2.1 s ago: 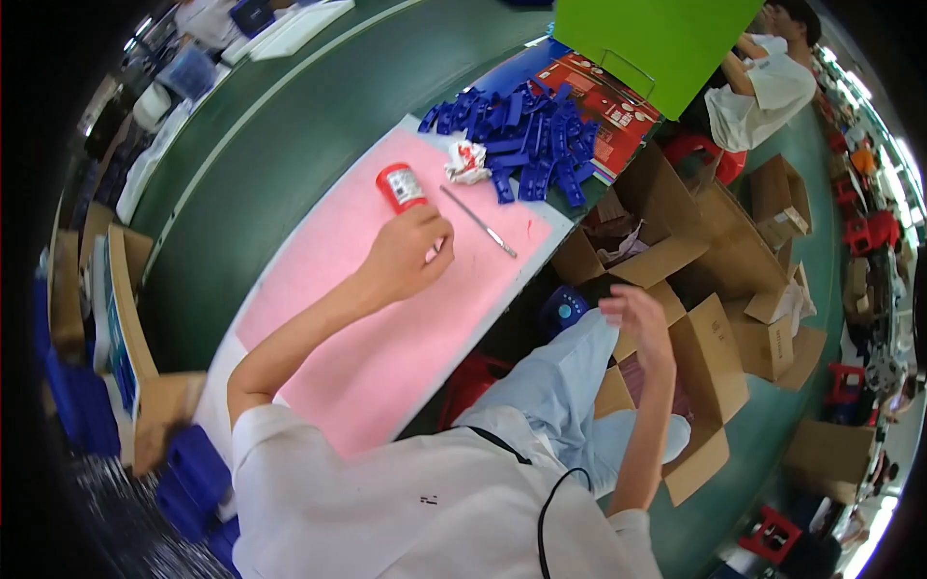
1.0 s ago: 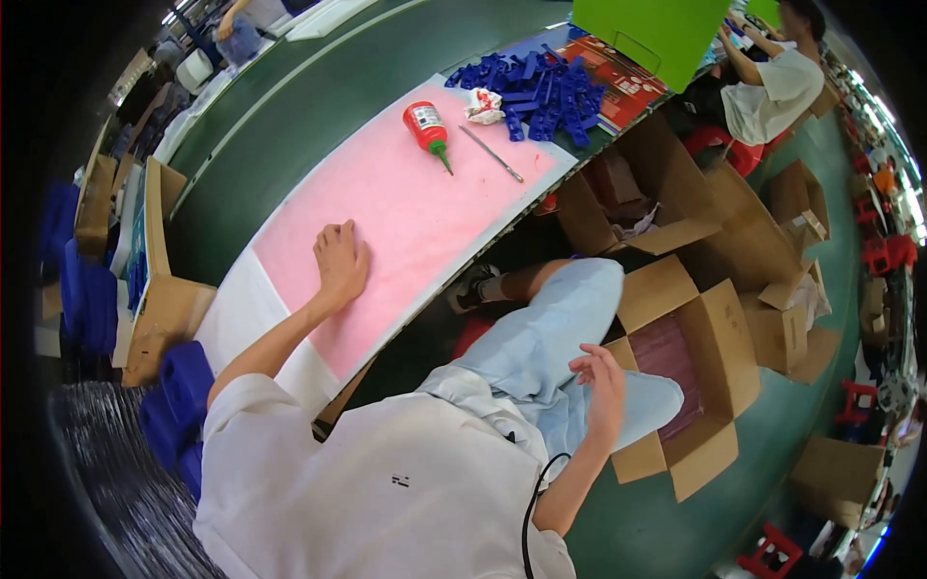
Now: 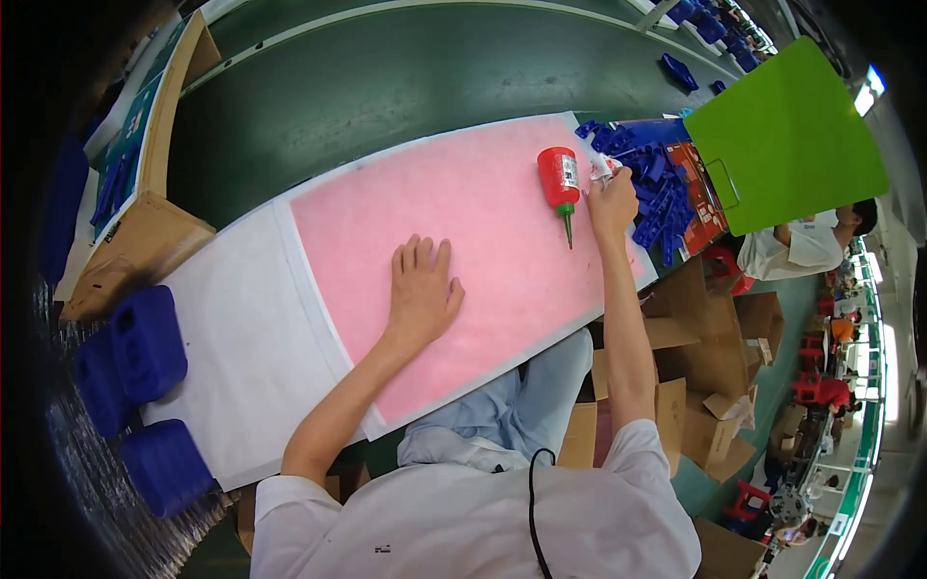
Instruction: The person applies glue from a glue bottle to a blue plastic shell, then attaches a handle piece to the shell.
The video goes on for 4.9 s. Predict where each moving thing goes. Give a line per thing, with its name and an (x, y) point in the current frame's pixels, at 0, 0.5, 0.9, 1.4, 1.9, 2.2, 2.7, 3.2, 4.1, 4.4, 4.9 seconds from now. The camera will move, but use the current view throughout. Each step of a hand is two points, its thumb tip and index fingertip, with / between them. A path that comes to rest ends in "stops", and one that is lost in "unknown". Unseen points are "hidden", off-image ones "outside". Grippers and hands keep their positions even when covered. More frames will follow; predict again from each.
red glue bottle with green nozzle: (559, 178) (559, 178) (559, 178) (557, 175) (545, 128) (518, 136) (504, 142) (497, 138) (504, 135) stops
blue plastic shell: (148, 342) (148, 342) (148, 342) (148, 342) (148, 342) (159, 331) (145, 341) (391, 280) (492, 270) (458, 210) (407, 326)
crumpled red-stained white tissue: (604, 168) (589, 163) stops
left hand: (455, 280)/(445, 243) (459, 281)/(449, 244) (450, 279)/(440, 242) (459, 277)/(449, 249) (147, 286)/(147, 287) (138, 289)/(130, 301) (130, 312)/(97, 319) (313, 369)/(224, 207) (327, 267)/(403, 201) (343, 237)/(381, 195) (367, 297)/(360, 249)
right hand: (600, 181)/(620, 176) (591, 181)/(595, 175) (602, 184)/(605, 176) (548, 180)/(581, 173) (548, 139)/(518, 121) (501, 142)/(490, 120) (478, 148)/(481, 134) (473, 137)/(474, 128) (482, 131)/(476, 125) (481, 131)/(473, 127) (488, 128)/(480, 125)

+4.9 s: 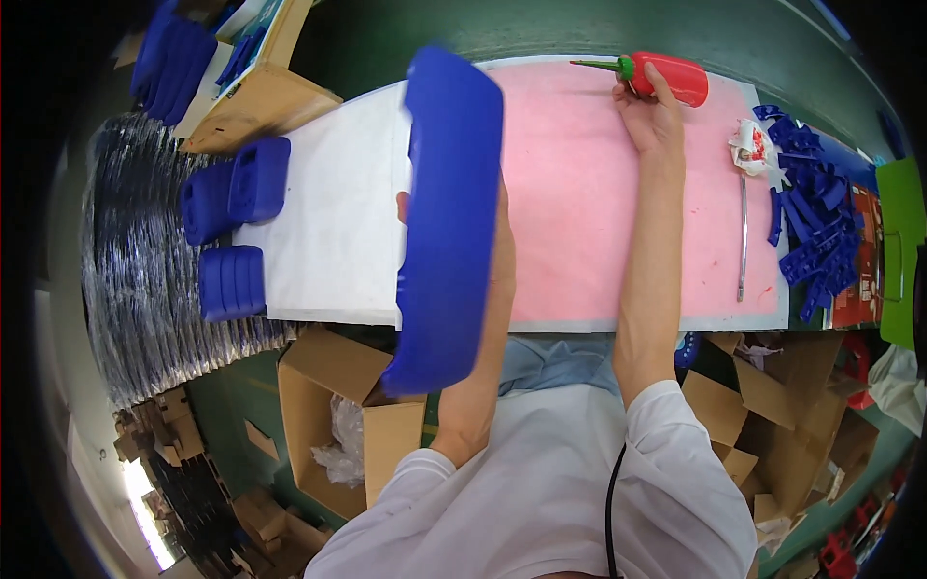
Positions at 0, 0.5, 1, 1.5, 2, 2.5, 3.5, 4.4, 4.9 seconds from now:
red glue bottle with green nozzle: (668, 80) (662, 77) (667, 80) (692, 86) (644, 69) (634, 69) (622, 70) (650, 72) (665, 78)
blue plastic shell: (448, 224) (550, 282) (566, 257) (547, 157) (564, 150) stops
left hand: (417, 182)/(428, 134) (476, 314)/(552, 225) (489, 271)/(576, 186) (491, 125)/(511, 96) (509, 127)/(506, 90) (509, 124)/(513, 91) (507, 125)/(511, 95) (504, 125)/(502, 87) (504, 130)/(499, 91)
right hand: (645, 65)/(642, 62) (641, 65)/(636, 61) (649, 70)/(642, 65) (694, 75)/(679, 62) (640, 63)/(637, 49) (628, 63)/(626, 52) (613, 66)/(618, 53) (647, 66)/(640, 51) (665, 72)/(660, 61)

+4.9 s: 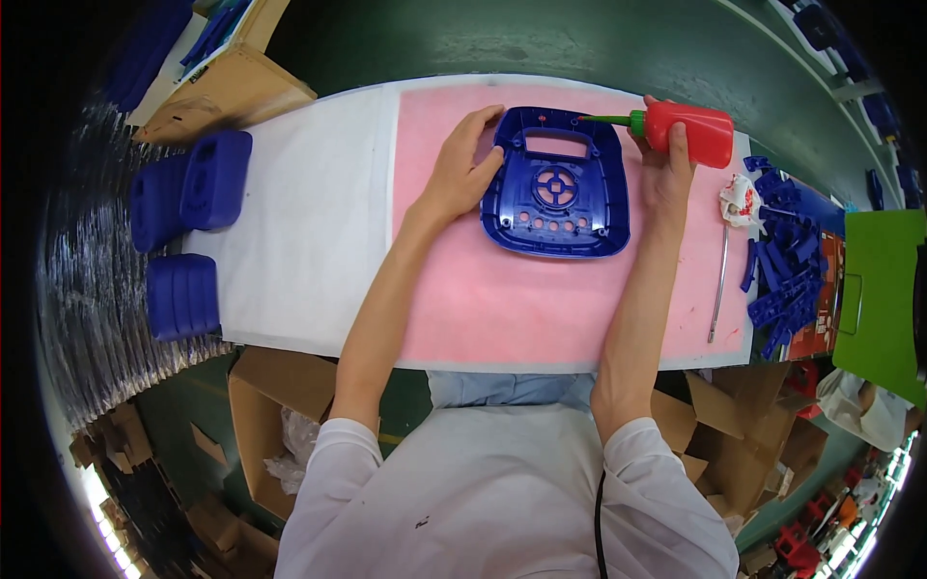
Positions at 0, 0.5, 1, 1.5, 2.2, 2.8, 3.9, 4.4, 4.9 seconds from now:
red glue bottle with green nozzle: (687, 133) (671, 130) (664, 132) (718, 161) (667, 178) (688, 191) stops
blue plastic shell: (555, 185) (552, 186) (550, 187) (555, 189) (553, 205) (533, 224) (528, 249) (526, 243) (526, 238)
blue plastic handle piece: hidden hidden hidden hidden hidden hidden (568, 136) (534, 159) (531, 165)
right hand: (680, 120)/(671, 102) (653, 118)/(662, 101) (640, 121)/(654, 100) (745, 185)/(710, 128) (663, 158)/(676, 184) (742, 248)/(749, 257) (547, 134)/(560, 131) (562, 169)/(562, 139) (556, 178)/(558, 153)

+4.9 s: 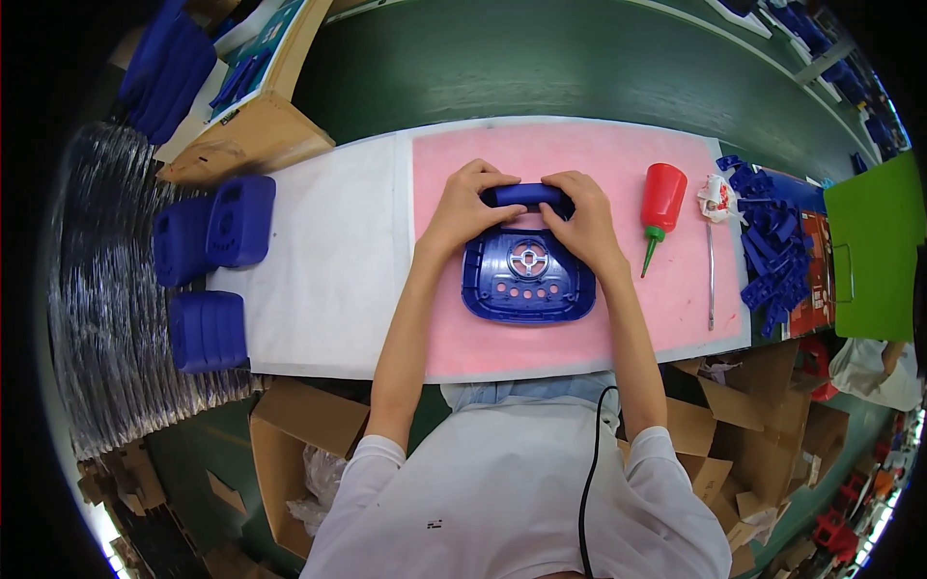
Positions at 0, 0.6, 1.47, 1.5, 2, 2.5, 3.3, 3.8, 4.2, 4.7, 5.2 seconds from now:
red glue bottle with green nozzle: (662, 198) (662, 198) (662, 198) (662, 198) (662, 198) (662, 198) (662, 198) (649, 202) (648, 178) (629, 137) (634, 137)
blue plastic shell: (529, 256) (528, 256) (530, 257) (529, 257) (528, 257) (522, 260) (535, 228) (548, 45) stops
blue plastic shell: (240, 220) (240, 220) (240, 220) (240, 220) (240, 220) (240, 220) (240, 220) (240, 220) (240, 220) (241, 225) (211, 210)
blue plastic handle piece: (526, 195) (526, 194) (528, 195) (528, 195) (527, 196) (504, 197) (546, 168) (508, 43) stops
left hand: (517, 209)/(517, 181) (511, 207)/(516, 182) (513, 207)/(517, 182) (514, 207)/(517, 182) (512, 205)/(520, 182) (463, 162)/(486, 150) (377, 164)/(399, 157) (371, 169)/(389, 166) (343, 122)/(364, 135) (266, 205)/(233, 189) (225, 202)/(187, 175)
right hand: (548, 206)/(548, 184) (547, 206)/(548, 183) (548, 206)/(547, 182) (547, 207)/(547, 182) (547, 206)/(548, 187) (508, 176)/(536, 106) (544, 186)/(550, 171) (644, 153)/(670, 152) (644, 165)/(647, 185) (643, 140)/(614, 124) (645, 135)/(620, 119)

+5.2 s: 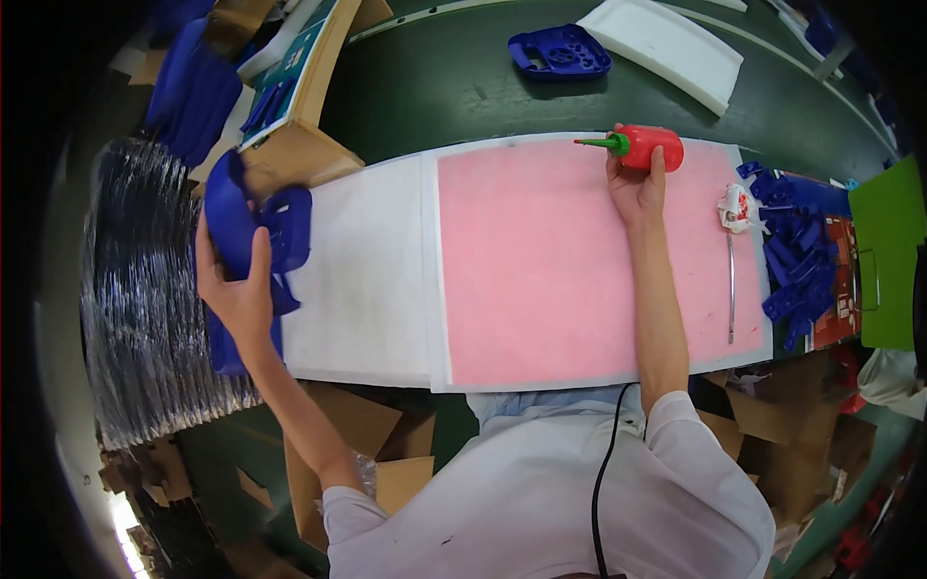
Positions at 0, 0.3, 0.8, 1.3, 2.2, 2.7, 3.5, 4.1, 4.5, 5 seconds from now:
red glue bottle with green nozzle: (647, 148) (669, 154) (673, 165) (658, 148) (652, 149) (649, 147) (649, 145) (652, 149) (647, 141) (638, 145)
blue plastic shell: (246, 234) (500, 211) (583, 229) (576, 222) stops
left hand: (259, 225)/(221, 201) (440, 180)/(452, 159) (531, 206)/(524, 197) (554, 408)/(538, 405) (509, 371)/(511, 352) (488, 396)/(491, 374) (462, 397)/(461, 384) (478, 426)/(465, 424) (481, 237)/(488, 241) (527, 190)/(529, 164)
right hand: (660, 145)/(635, 129) (685, 157)/(656, 129) (672, 171)/(665, 149) (654, 150)/(650, 132) (641, 147)/(641, 133) (640, 143)/(634, 132) (641, 140)/(635, 130) (645, 142)/(637, 134) (633, 138)/(636, 127) (630, 146)/(637, 130)

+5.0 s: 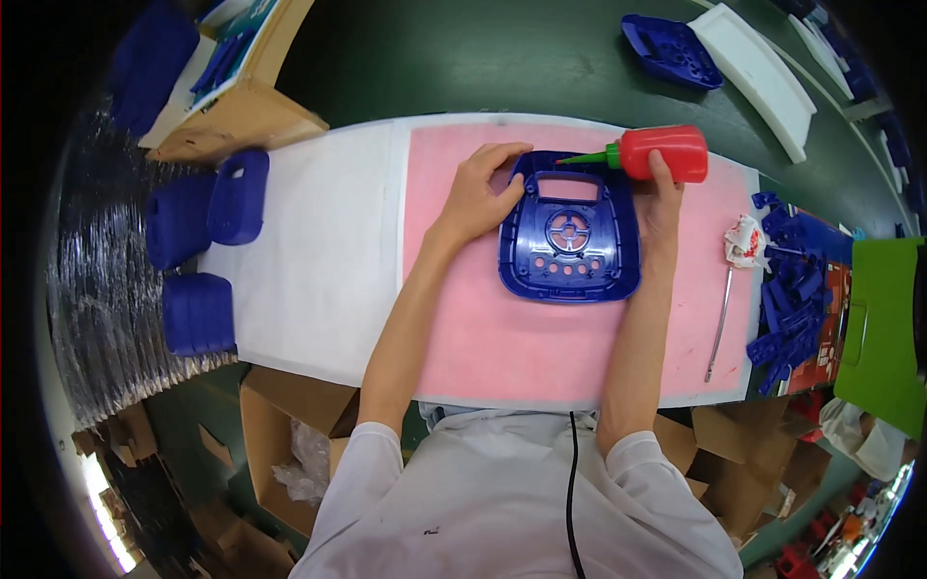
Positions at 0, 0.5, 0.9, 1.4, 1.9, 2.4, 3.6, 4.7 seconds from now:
red glue bottle with green nozzle: (662, 155) (671, 158) (671, 158) (669, 160) (671, 162) (672, 163) (696, 176) (698, 234)
right hand: (651, 153)/(661, 135) (655, 153)/(661, 136) (654, 153)/(666, 136) (650, 155)/(664, 135) (651, 156)/(668, 134) (659, 158)/(670, 136) (676, 168)/(699, 146) (775, 228)/(777, 231)

